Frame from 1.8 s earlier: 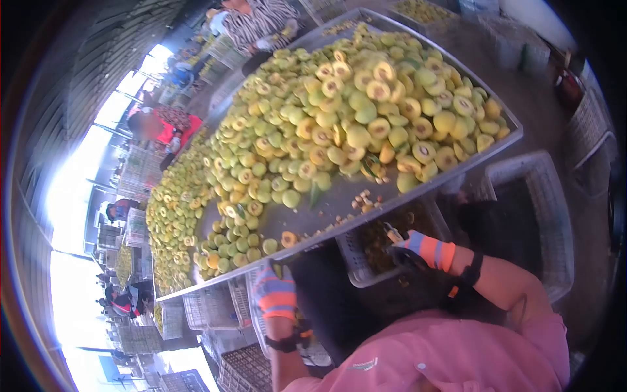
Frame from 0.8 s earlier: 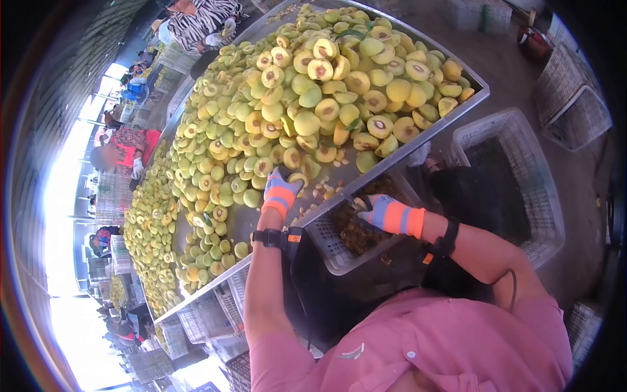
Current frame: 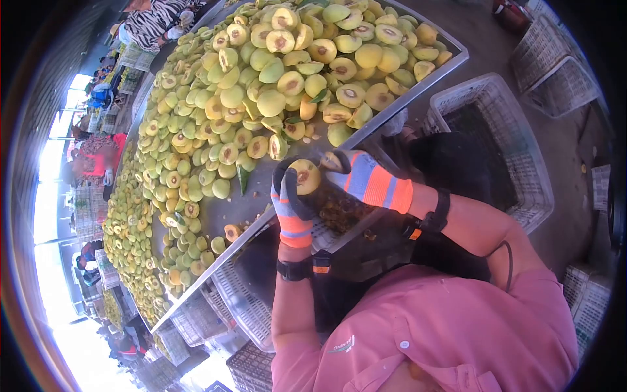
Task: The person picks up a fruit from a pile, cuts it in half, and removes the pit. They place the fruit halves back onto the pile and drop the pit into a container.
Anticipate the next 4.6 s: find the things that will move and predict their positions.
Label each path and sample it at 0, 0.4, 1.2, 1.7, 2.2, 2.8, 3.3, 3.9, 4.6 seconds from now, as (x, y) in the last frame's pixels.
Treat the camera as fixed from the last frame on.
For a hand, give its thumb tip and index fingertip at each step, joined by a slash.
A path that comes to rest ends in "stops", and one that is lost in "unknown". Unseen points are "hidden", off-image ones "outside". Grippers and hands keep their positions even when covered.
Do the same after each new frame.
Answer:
small pitting knife with wooden handle: (332, 161) (328, 158) (324, 176) (326, 175) (333, 178) (325, 187) (323, 186) (325, 178) (327, 189)
yellow-green peach half: (304, 176) (306, 175) (293, 176) (303, 171) (314, 172) (310, 188) (310, 185) (295, 182) (309, 179)
left hand: (300, 173)/(303, 162) (311, 173)/(306, 162) (291, 177)/(285, 158) (296, 172)/(296, 155) (316, 176)/(310, 157) (299, 176)/(301, 168) (296, 172)/(304, 171) (280, 174)/(281, 166) (312, 180)/(306, 164)
right hand: (323, 176)/(324, 167) (319, 177)/(320, 161) (320, 196)/(312, 190) (318, 192)/(313, 187) (330, 194)/(322, 187) (329, 202)/(325, 194) (330, 204)/(327, 197) (319, 198)/(312, 190) (324, 206)/(322, 202)

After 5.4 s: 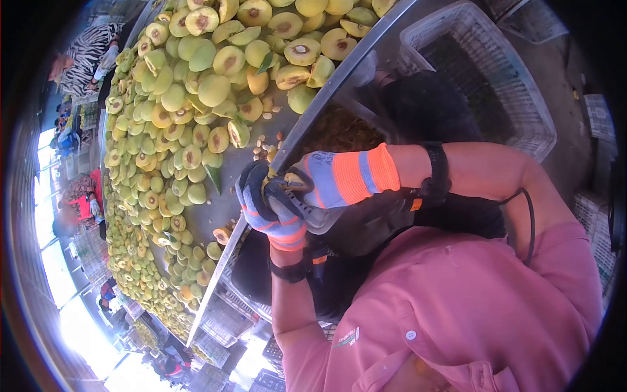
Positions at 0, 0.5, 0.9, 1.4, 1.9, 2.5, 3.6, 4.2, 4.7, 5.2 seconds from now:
small pitting knife with wooden handle: (294, 181) (293, 179) (295, 182) (293, 182) (301, 189) (309, 196) (317, 182) (293, 189) (298, 213) (305, 201)
yellow-green peach half: (268, 185) (268, 189) (280, 187) (273, 184) (284, 187) (300, 184) hidden hidden hidden hidden
bunch of peach halves: hidden hidden hidden hidden hidden hidden (139, 225) (147, 216) (184, 198) (216, 194)
left hand: (273, 185)/(262, 167) (271, 181)/(264, 165) (265, 174)/(271, 167) (264, 173)/(267, 163) (271, 176)/(275, 162) (291, 174)/(296, 168) (215, 291)/(214, 289) (145, 222)/(135, 233) (164, 193)/(158, 188) (150, 208)/(151, 204)
right hand: (299, 195)/(296, 194) (305, 197)/(295, 191) (311, 194)/(307, 190) (300, 203)/(306, 194) (316, 207)/(317, 211) (313, 219)/(318, 221) (309, 186)/(313, 202) (292, 199)/(309, 215) (299, 228)/(300, 230) (307, 217)/(301, 215)

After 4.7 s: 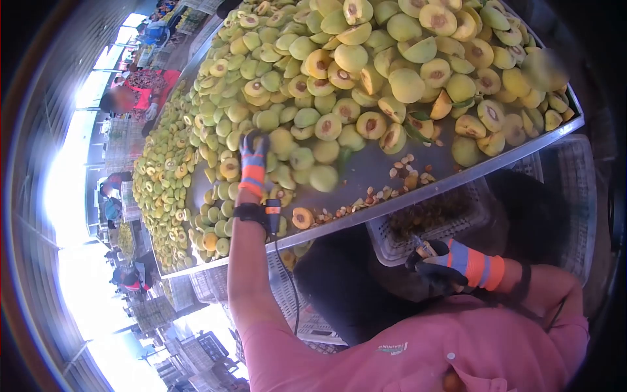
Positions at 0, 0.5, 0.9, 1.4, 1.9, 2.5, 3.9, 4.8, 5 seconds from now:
small pitting knife with wooden handle: (425, 251) (430, 242) (426, 232) (408, 254) (414, 247) (414, 258) (424, 260) (471, 187) (475, 182)
yellow-green peach half: hidden hidden hidden hidden hidden hidden hidden (454, 320) (441, 372)
bunch of peach halves: (284, 157) (316, 173) (316, 173) (280, 166) (302, 151) (304, 139) (304, 133) (289, 145) (289, 145)
left hand: (265, 137)/(259, 128) (241, 143)/(243, 139) (206, 162)/(194, 165) (253, 140)/(249, 130) (231, 118)/(226, 116) (282, 115)/(278, 104) (275, 117)/(266, 108) (455, 325)/(458, 316) (442, 370)/(445, 375)
right hand: (420, 265)/(416, 267) (424, 257)/(416, 251) (421, 244)/(415, 239) (402, 270)/(397, 260) (409, 262)/(404, 256) (409, 275)/(399, 269) (420, 279)/(412, 271) (460, 201)/(468, 188) (464, 192)/(468, 184)

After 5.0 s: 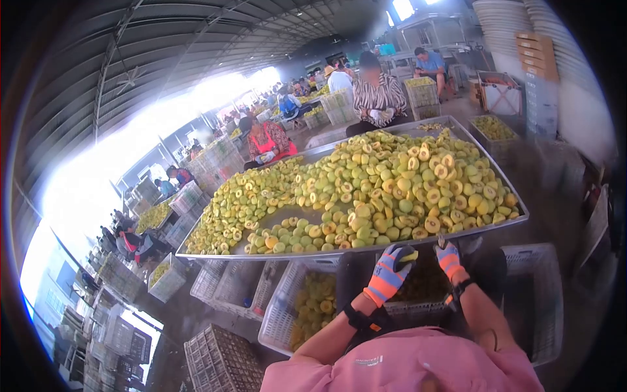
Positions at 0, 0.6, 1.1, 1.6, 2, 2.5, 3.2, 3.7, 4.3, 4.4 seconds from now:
small pitting knife with wooden handle: (442, 243) (418, 264) (392, 246) (394, 260) (402, 258) (405, 267) (410, 276) (413, 273) (416, 268) (417, 266)
yellow-green peach half: (409, 257) (400, 267) (372, 259) (387, 262) (391, 255) (398, 259) (401, 271) (407, 256) stops
left hand: (410, 265)/(411, 251) (403, 272)/(403, 254) (375, 261)/(368, 246) (387, 256)/(390, 249) (393, 252)/(391, 244) (394, 246)/(401, 249) (410, 267)/(411, 265) (411, 250)/(413, 249) (418, 263)/(418, 257) (417, 252)/(419, 250)
right hand: (435, 246)/(439, 245) (412, 266)/(405, 273) (389, 256)/(386, 244) (394, 268)/(399, 250) (404, 268)/(409, 259) (403, 276)/(407, 273) (409, 284)/(411, 285) (408, 279)/(409, 284) (414, 280)/(410, 281) (415, 279)/(410, 279)

